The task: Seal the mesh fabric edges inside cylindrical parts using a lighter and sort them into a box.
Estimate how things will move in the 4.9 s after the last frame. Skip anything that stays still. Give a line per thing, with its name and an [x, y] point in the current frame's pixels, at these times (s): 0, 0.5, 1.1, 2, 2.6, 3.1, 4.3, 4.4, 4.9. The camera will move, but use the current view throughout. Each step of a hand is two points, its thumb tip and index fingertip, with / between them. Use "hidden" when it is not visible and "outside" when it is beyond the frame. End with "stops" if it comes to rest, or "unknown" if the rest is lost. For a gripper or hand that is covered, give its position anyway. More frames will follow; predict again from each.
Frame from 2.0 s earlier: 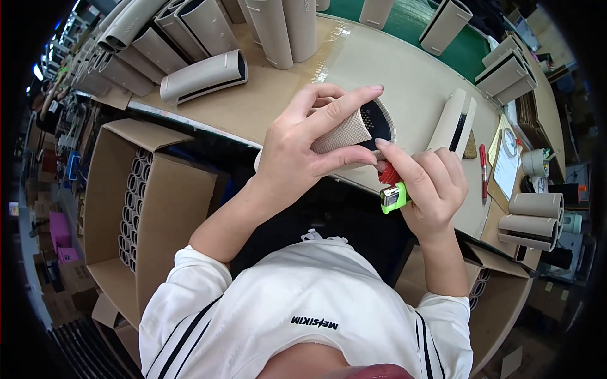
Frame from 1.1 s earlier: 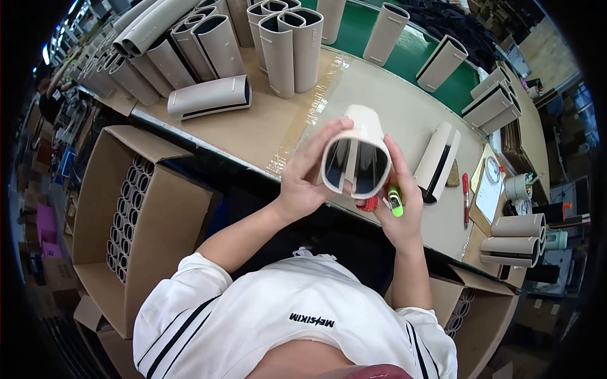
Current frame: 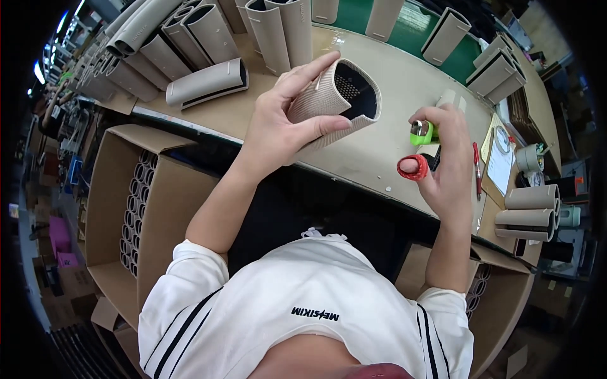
green lighter: [421, 132] [399, 127] [451, 57] [435, 135] [420, 155] [414, 198] [379, 172] [384, 159] [381, 159]
beige mesh-covered tube: [332, 104] [341, 107] [318, 54] [310, 54] stops
beige mesh-covered tube: [446, 37] [446, 37] [446, 37] [367, 120] [352, 121] [366, 133] [322, 131] stops
left hand: [349, 126]/[333, 58] [352, 142]/[353, 69] [335, 84]/[300, 35] [386, 144]/[401, 89] [368, 152]/[399, 102] [380, 174]/[395, 107] [342, 168]/[345, 148] [345, 167]/[349, 147] [351, 163]/[355, 147]
right hand: [388, 151]/[415, 128] [379, 133]/[398, 113] [432, 54]/[436, 25] [409, 141]/[427, 116] [402, 160]/[422, 141] [383, 189]/[402, 155] [354, 174]/[366, 151] [356, 168]/[371, 144] [359, 165]/[378, 152]

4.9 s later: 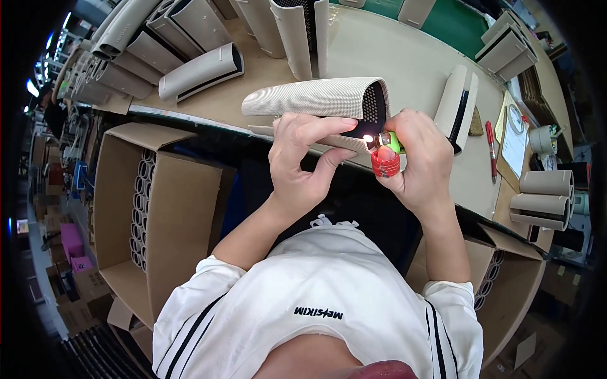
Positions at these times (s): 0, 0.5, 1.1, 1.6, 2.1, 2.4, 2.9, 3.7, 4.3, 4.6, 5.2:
green lighter: [390, 142] [396, 145] [379, 159] [393, 133] [391, 134] [465, 133] [415, 134] [462, 104] [409, 97] [394, 111] [429, 145]
beige mesh-covered tube: [321, 110] [319, 109] [308, 109] [314, 107] [322, 102] [367, 124] [317, 88] [354, 124] [333, 115] [311, 117] [256, 110]
left hand: [356, 148]/[359, 131] [351, 150]/[362, 142] [346, 140]/[356, 131] [352, 143]/[365, 131] [342, 143]/[357, 129] [365, 138]/[343, 73] [272, 109]/[301, 66] [338, 104]/[338, 83] [303, 95]/[317, 87] [267, 104]/[292, 89] [212, 123]/[242, 83]
right hand: [366, 150]/[386, 135] [365, 153]/[388, 135] [361, 154]/[379, 132] [365, 148]/[376, 116] [372, 139]/[384, 117] [397, 139]/[407, 109] [393, 136]/[380, 154] [420, 94]/[410, 68] [378, 106]/[367, 84] [366, 116]/[353, 93] [394, 142]/[387, 122]

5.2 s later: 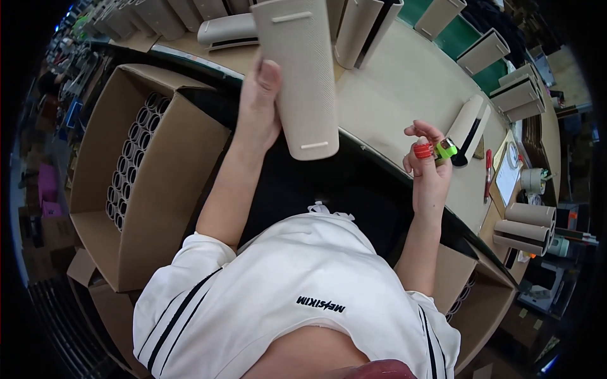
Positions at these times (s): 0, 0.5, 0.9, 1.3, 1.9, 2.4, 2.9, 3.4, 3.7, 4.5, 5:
green lighter: [445, 149] [364, 161] [365, 168] [450, 122] [424, 114] [347, 112] [381, 144] [483, 35] [475, 68] [435, 150] [470, 143]
beige mesh-covered tube: [299, 76] [380, 79] [384, 79] [373, 121] [350, 133] [135, 240] hidden hidden hidden hidden hidden
beige mesh-covered tube: [483, 52] [483, 52] [483, 52] [483, 52] [483, 52] [483, 52] [483, 52] [483, 52] [464, 24] [411, 110] [417, 137]
left hand: [277, 64]/[295, 47] [376, 109]/[356, 49] [399, 97]/[363, 21] [392, 97]/[370, 43] [369, 103]/[346, 53] [111, 261]/[117, 239] [161, 292]/[171, 297] [192, 254]/[195, 262] [373, 147]/[389, 101] [375, 136]/[420, 95] [390, 157]/[390, 84]
right hand: [417, 139]/[412, 122] [372, 160]/[370, 149] [372, 162]/[372, 152] [415, 112]/[414, 101] [387, 108]/[396, 90] [322, 122]/[308, 108] [363, 154]/[354, 143] [478, 38]/[484, 24] [463, 67]/[471, 56] [418, 153]/[433, 141] [437, 147]/[435, 133]

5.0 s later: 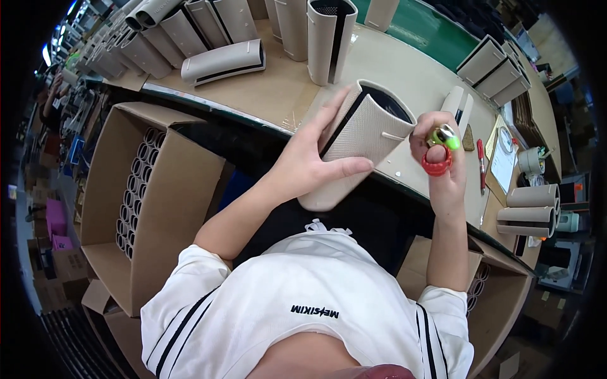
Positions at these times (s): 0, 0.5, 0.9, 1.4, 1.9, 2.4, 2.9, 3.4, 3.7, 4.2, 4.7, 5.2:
green lighter: [445, 138] [386, 192] [410, 163] [411, 165] [419, 157] [386, 157] [418, 150] [406, 166] [415, 155] [382, 149] [394, 150] [388, 149]
beige mesh-covered tube: [356, 145] [339, 131] [350, 149] [348, 162] [343, 159] [338, 160] [337, 152] [307, 124] [321, 181] [316, 149] [327, 139] [333, 131]
left hand: [367, 165]/[358, 94] [335, 105]/[323, 81] [352, 125]/[343, 96] [356, 144]/[344, 106] [348, 142]/[340, 106] [350, 149]/[336, 106] [339, 124]/[334, 100] [249, 116]/[298, 87] [308, 176]/[344, 151] [314, 179]/[346, 133] [318, 175]/[344, 126] [332, 165]/[341, 100]
right hand: [410, 149]/[407, 135] [368, 206]/[359, 203] [381, 172]/[380, 147] [383, 156]/[379, 113] [372, 157]/[383, 108] [360, 161]/[365, 107] [377, 152]/[373, 109] [381, 168]/[362, 170] [379, 158]/[382, 143] [364, 157]/[378, 142] [364, 164]/[384, 141] [357, 161]/[389, 136]

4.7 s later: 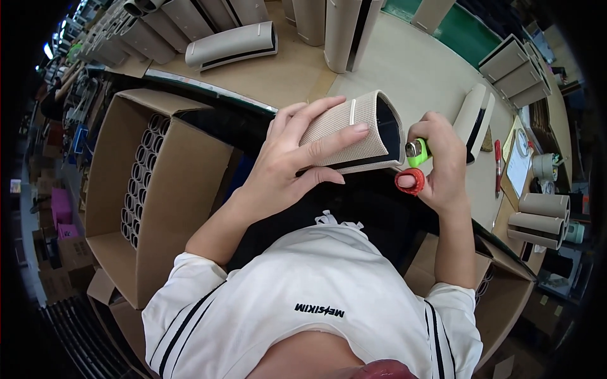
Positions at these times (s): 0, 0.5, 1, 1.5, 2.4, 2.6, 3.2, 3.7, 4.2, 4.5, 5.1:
green lighter: [416, 152] [410, 151] [467, 178] [399, 163] [377, 139] [377, 135] [382, 134] [379, 136] [374, 143] [361, 199] [413, 126]
beige mesh-covered tube: [343, 135] [351, 126] [350, 138] [342, 143] [326, 147] [328, 143] [332, 145] [335, 150] [334, 153] [316, 137] [334, 151]
left hand: [333, 172]/[364, 123] [348, 163]/[362, 94] [336, 132]/[346, 92] [331, 171]/[323, 55] [358, 131]/[343, 79] [351, 127]/[341, 78] [360, 121]/[343, 82] [366, 125]/[342, 86] [348, 113]/[343, 89] [285, 78]/[303, 58] [347, 165]/[343, 100]
right hand: [383, 165]/[405, 141] [377, 162]/[411, 136] [408, 187]/[447, 93] [359, 165]/[373, 128] [355, 144]/[383, 128] [354, 142]/[384, 126] [356, 140]/[389, 127] [358, 142]/[390, 125] [359, 153]/[385, 136] [349, 212]/[351, 214] [385, 148]/[394, 118]

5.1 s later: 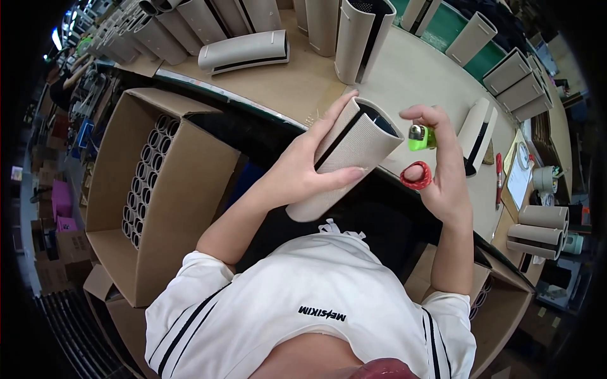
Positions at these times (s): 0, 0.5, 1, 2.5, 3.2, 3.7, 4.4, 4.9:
green lighter: [420, 137] [412, 140] [411, 151] [402, 158] [420, 159] [411, 181] [433, 165] [400, 142]
beige mesh-covered tube: [343, 159] [350, 126] [353, 128] [336, 143] [354, 144] [359, 129] [381, 123] [331, 92]
left hand: [357, 173]/[354, 109] [355, 168]/[369, 103] [364, 166]/[388, 108] [374, 169]/[385, 125] [368, 182]/[373, 109] [372, 180]/[374, 87] [381, 165]/[368, 93] [272, 59]/[294, 62]
right hand: [393, 157]/[403, 129] [387, 154]/[406, 130] [384, 161]/[410, 131] [369, 174]/[391, 141] [387, 166]/[393, 145] [395, 156]/[403, 137] [385, 169]/[403, 101] [382, 151]/[389, 139]

